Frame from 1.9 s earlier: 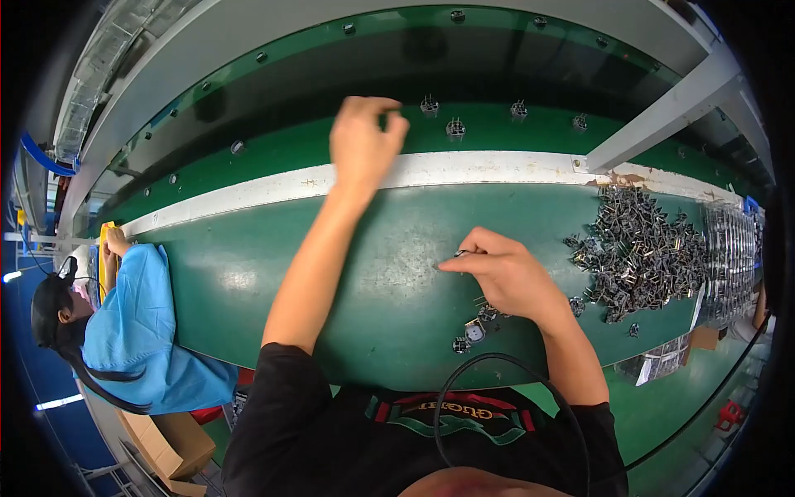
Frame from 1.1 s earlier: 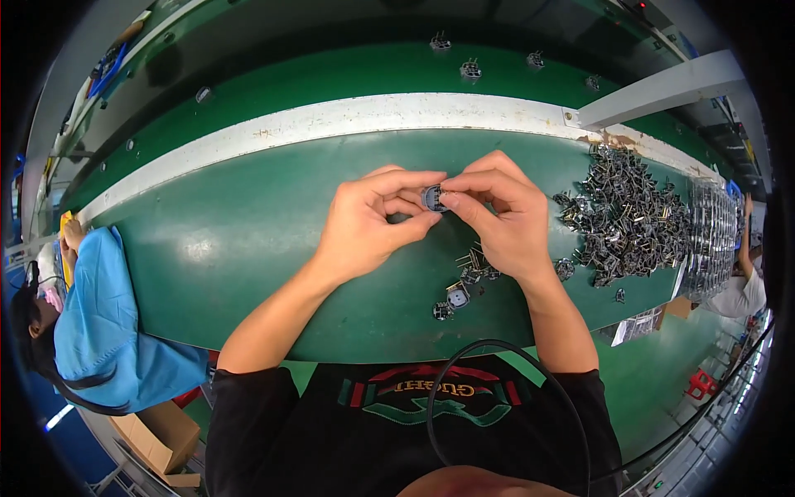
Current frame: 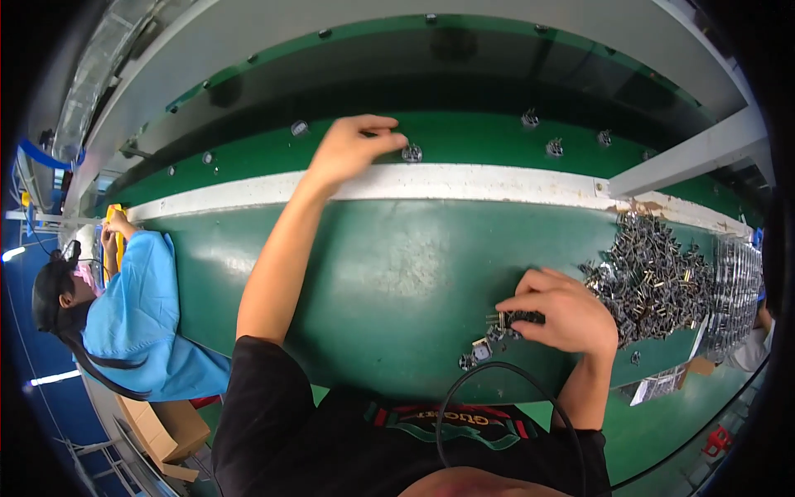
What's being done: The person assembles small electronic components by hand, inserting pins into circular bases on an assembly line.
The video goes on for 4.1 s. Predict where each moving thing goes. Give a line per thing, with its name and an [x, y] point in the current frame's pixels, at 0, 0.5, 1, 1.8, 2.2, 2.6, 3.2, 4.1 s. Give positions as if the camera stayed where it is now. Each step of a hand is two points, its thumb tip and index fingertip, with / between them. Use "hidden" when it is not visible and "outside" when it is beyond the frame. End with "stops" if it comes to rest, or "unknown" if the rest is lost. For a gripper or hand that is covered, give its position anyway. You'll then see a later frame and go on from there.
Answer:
gray round plug base: hidden hidden [411, 200] [429, 271] [422, 260] [348, 139] [451, 151] [451, 151]
black two-pin insert: [506, 319] [519, 260] [512, 226] [425, 271] [425, 259] [350, 138] [451, 147] [451, 147]
gray round plug base: [299, 128] [299, 128] [299, 128] [299, 128] [299, 128] [299, 128] [453, 192] [447, 280]
black two-pin insert: hidden [491, 306] [491, 306] hidden hidden [491, 311] [496, 258] [452, 278]
left hand: [398, 139]/[394, 129] [332, 29]/[328, 20] [381, 201]/[397, 192] [440, 272]/[455, 248] [425, 253]/[427, 231] [341, 130]/[335, 121] [445, 203]/[447, 173] [445, 277]/[453, 257]
right hand: [522, 332]/[506, 308] [516, 293]/[521, 287] [511, 249]/[508, 235] [467, 270]/[464, 257] [480, 274]/[465, 259] [511, 315]/[501, 304] [495, 265]/[490, 251] [475, 284]/[459, 267]

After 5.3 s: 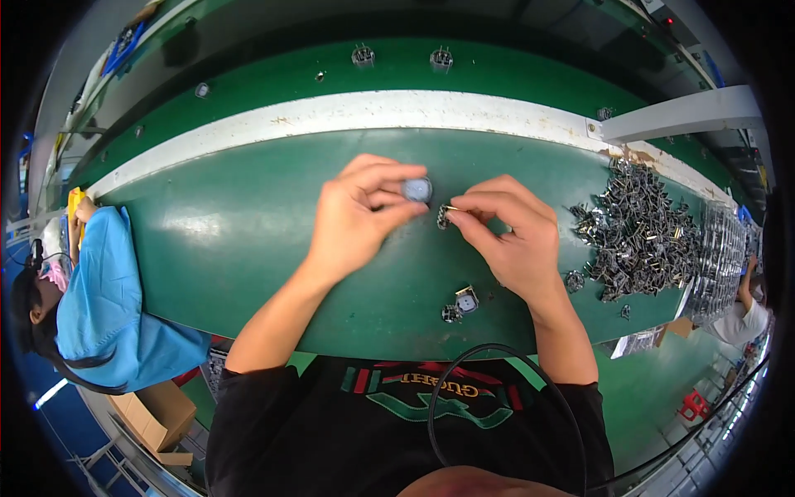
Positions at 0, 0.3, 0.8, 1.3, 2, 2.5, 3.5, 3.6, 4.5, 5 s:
gray round plug base: [417, 190] [441, 221] [417, 171] [569, 96] stops
black two-pin insert: [443, 217] [448, 224] [417, 170] [569, 93] stops
gray round plug base: [202, 91] [202, 91] [202, 91] [294, 134] [425, 210] [430, 220] [318, 71] stops
black two-pin insert: hidden hidden [510, 241] [509, 235] [440, 213] [441, 221] [319, 69] stops
black two-pin insert: hidden hidden hidden hidden hidden hidden hidden hidden [509, 169] [477, 184]
left hand: [416, 205]/[417, 167] [439, 238]/[449, 202] [403, 172]/[408, 156] [297, 64]/[295, 50] [421, 227]/[426, 193] [443, 233]/[440, 204] outside outside [396, 175]/[416, 161] [396, 176]/[416, 155]
right hand: [456, 214]/[460, 200] [464, 223]/[459, 212] [512, 211]/[498, 187] [516, 236]/[516, 226] [449, 214]/[450, 205] [448, 219]/[442, 207] [558, 268]/[559, 250] [560, 258]/[559, 242] [498, 174]/[506, 169] [497, 178]/[494, 165]

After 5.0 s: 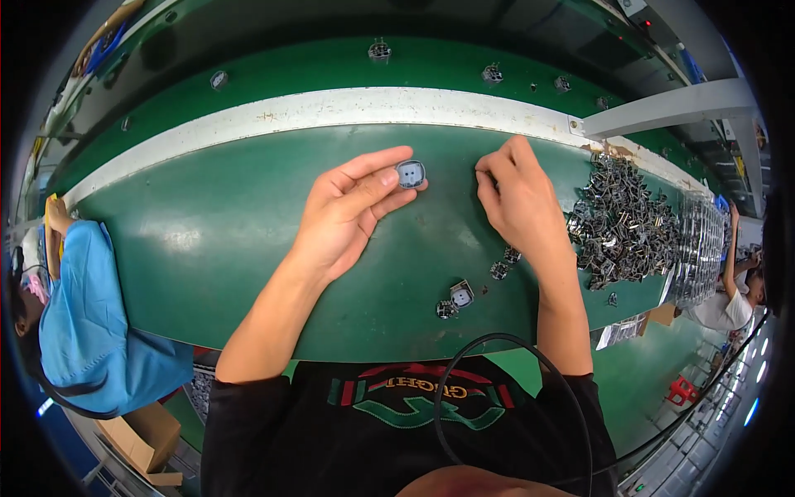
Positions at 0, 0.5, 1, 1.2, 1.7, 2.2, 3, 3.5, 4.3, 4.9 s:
gray round plug base: [411, 174] [434, 197] [449, 196] [392, 77] [367, 18] stops
black two-pin insert: [478, 176] [439, 197] [452, 196] [393, 77] [368, 15] stops
gray round plug base: [219, 80] [219, 80] [219, 80] [246, 71] [295, 60] [400, 156] [418, 174] [326, 35] [365, 35] [365, 35]
black two-pin insert: [512, 256] [512, 256] [512, 256] [512, 256] [516, 242] [420, 185] [354, 79] [324, 37] [367, 32] [367, 32]
black two-pin insert: hidden hidden hidden hidden hidden hidden hidden hidden [476, 207] [425, 211]
left hand: [390, 172]/[407, 151] [417, 199]/[431, 180] [422, 207]/[430, 182] [375, 74]/[377, 63] [290, 56]/[280, 38] [393, 176]/[391, 135] [404, 192]/[405, 161] [307, 40]/[303, 38] outside/[281, 2] [388, 173]/[403, 164]
right hand: [486, 174]/[483, 162] [449, 196]/[451, 187] [461, 198]/[455, 173] [551, 204]/[543, 175] [525, 242]/[528, 235] [429, 184]/[431, 172] [432, 194]/[430, 172] [604, 195]/[606, 195] [499, 204]/[510, 177] [447, 194]/[449, 180]

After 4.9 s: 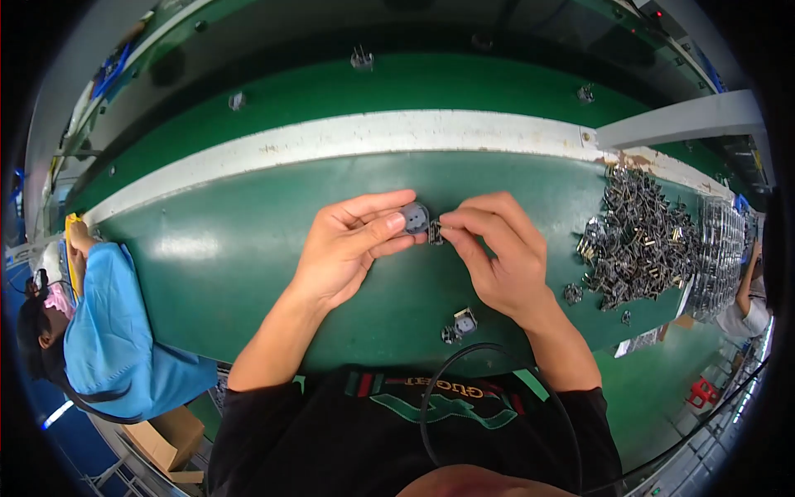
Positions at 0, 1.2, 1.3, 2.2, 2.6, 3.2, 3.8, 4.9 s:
gray round plug base: [415, 219] [558, 90] stops
black two-pin insert: [436, 231] [558, 87] stops
gray round plug base: hidden hidden hidden [332, 106] [446, 228] [459, 228] [457, 213] [408, 70]
black two-pin insert: hidden [584, 261] [590, 255] [512, 234] [468, 224] [457, 220] hidden [408, 66]
gray round plug base: [237, 101] [237, 101] [237, 101] [237, 101] [237, 101] [237, 101] [237, 101] [442, 133]
left hand: [390, 207]/[407, 195] [306, 26]/[306, 25] [293, 21]/[291, 20] [315, 96]/[332, 84] [441, 228]/[436, 197] [431, 218]/[440, 190] [427, 199]/[428, 175] [445, 133]/[444, 113]
right hand: [449, 229]/[449, 217] [594, 269]/[600, 265] [592, 269]/[599, 265] [542, 215]/[551, 198] [460, 229]/[459, 201] [472, 215]/[487, 202] [469, 226]/[469, 199] [535, 245]/[546, 247]

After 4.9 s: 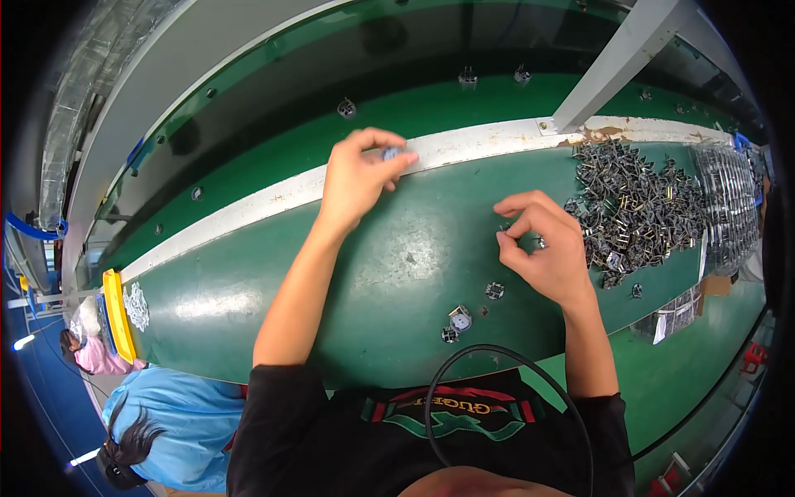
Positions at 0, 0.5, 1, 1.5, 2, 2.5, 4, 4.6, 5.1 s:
gray round plug base: [393, 155] [382, 227] [405, 225] [434, 245] [425, 242] [359, 138] [464, 102] stops
black two-pin insert: [503, 230] [447, 262] [471, 250] [456, 244] [440, 240] [362, 137] [464, 98] stops
gray round plug base: hidden hidden hidden hidden hidden hidden [364, 239] [374, 251] [380, 247]
black two-pin insert: [494, 291] [494, 291] [494, 291] [495, 290] [496, 290] [497, 289] [393, 240] [381, 251] [389, 245]
left hand: [408, 156]/[405, 140] [357, 228]/[373, 208] [368, 239]/[375, 210] [399, 260]/[398, 224] [391, 248]/[390, 223] [341, 128]/[334, 122] [368, 247]/[370, 217] [397, 266]/[396, 230] [393, 260]/[394, 230]
right hand: [505, 232]/[513, 231] [449, 258]/[434, 240] [439, 255]/[420, 248] [410, 243]/[406, 232] [425, 240]/[409, 220] [514, 303]/[509, 281] [413, 238]/[407, 225] [410, 241]/[404, 233] [418, 242]/[398, 225]

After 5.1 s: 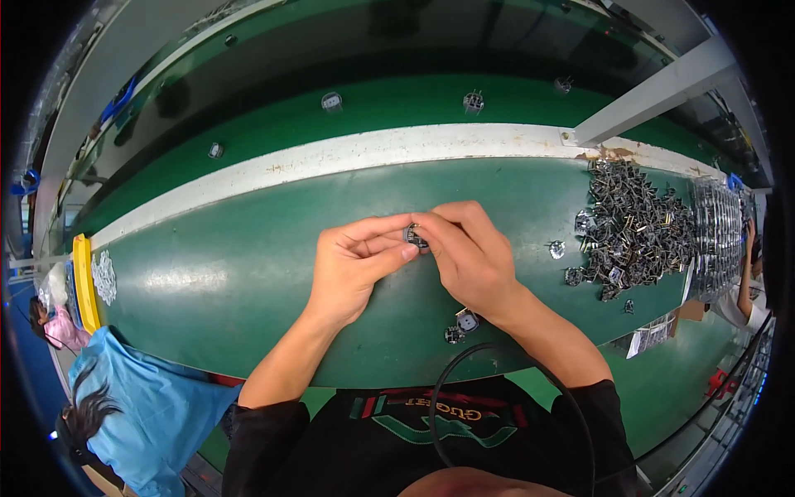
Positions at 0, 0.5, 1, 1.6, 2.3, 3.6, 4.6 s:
gray round plug base: [416, 237] [311, 58] [328, 57] [358, 57] [358, 57] [358, 57] hidden
black two-pin insert: [419, 236] [312, 57] [329, 56] [358, 54] [358, 54] [358, 54] hidden
gray round plug base: [332, 102] [332, 102] [359, 96] [417, 219] [423, 230] [435, 72] [435, 72]
black two-pin insert: [574, 276] [566, 261] [559, 247] [444, 228] hidden [435, 68] [435, 68]
black two-pin insert: hidden hidden hidden hidden hidden [503, 185] [432, 224]
left hand: [404, 252]/[409, 220] [305, 61]/[302, 55] [380, 101]/[378, 84] [423, 234]/[421, 197] [415, 225]/[420, 203] [312, 73]/[309, 63] [402, 241]/[416, 212]
right hand: [435, 237]/[422, 216] [545, 238]/[541, 223] [562, 248]/[567, 237] [460, 228]/[457, 218] [451, 236]/[435, 215] [509, 195]/[514, 185] [435, 225]/[437, 213]

